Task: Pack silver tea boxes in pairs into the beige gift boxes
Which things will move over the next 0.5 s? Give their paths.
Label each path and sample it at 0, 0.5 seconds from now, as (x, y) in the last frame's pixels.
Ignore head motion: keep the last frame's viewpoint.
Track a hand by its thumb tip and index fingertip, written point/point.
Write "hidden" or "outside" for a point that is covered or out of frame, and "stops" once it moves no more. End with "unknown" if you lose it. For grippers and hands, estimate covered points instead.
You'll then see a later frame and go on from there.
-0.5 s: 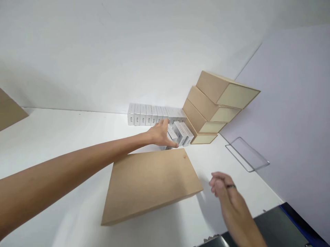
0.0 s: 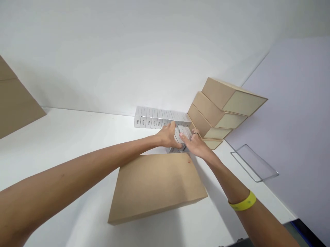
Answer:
left hand: (182, 148)/(177, 130) (184, 145)/(174, 121)
right hand: (181, 133)/(187, 131) (175, 133)/(180, 129)

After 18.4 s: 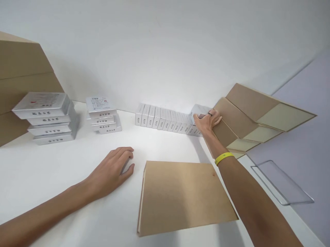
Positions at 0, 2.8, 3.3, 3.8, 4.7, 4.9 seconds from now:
beige gift box: (185, 196) hidden hidden (200, 193) (198, 196) (198, 199)
silver tea box: (101, 105) (101, 105) (94, 148) (104, 195) (170, 195) (164, 202)
left hand: (134, 164)/(131, 161) (115, 116)/(82, 101) (89, 155)/(56, 128) (94, 189)/(93, 155) (172, 171)/(167, 167) (159, 194)/(158, 199)

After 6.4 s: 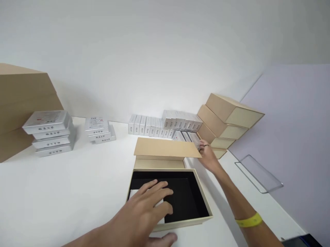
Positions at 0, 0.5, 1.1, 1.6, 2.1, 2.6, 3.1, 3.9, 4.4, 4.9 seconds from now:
beige gift box: (169, 187) (169, 187) (169, 187) (169, 187) (158, 191) (164, 189) stops
silver tea box: (146, 204) (140, 215) stops
bunch of silver tea boxes: (187, 138) (187, 137) (187, 138) (199, 133) (194, 121) (155, 114) (156, 114) (156, 118) stops
silver tea box: (96, 124) (96, 124) (96, 124) (96, 124) (96, 124) (96, 124) (96, 124) (102, 128) (148, 202) (144, 209)
left hand: (172, 233)/(169, 213) (170, 122)/(165, 118) (163, 120)/(159, 117) (113, 130)/(106, 125) (131, 153)/(125, 146) (133, 149)/(131, 146) (125, 153)/(119, 142) (117, 132)/(105, 125) (149, 176)/(145, 178) (131, 192)/(136, 195)

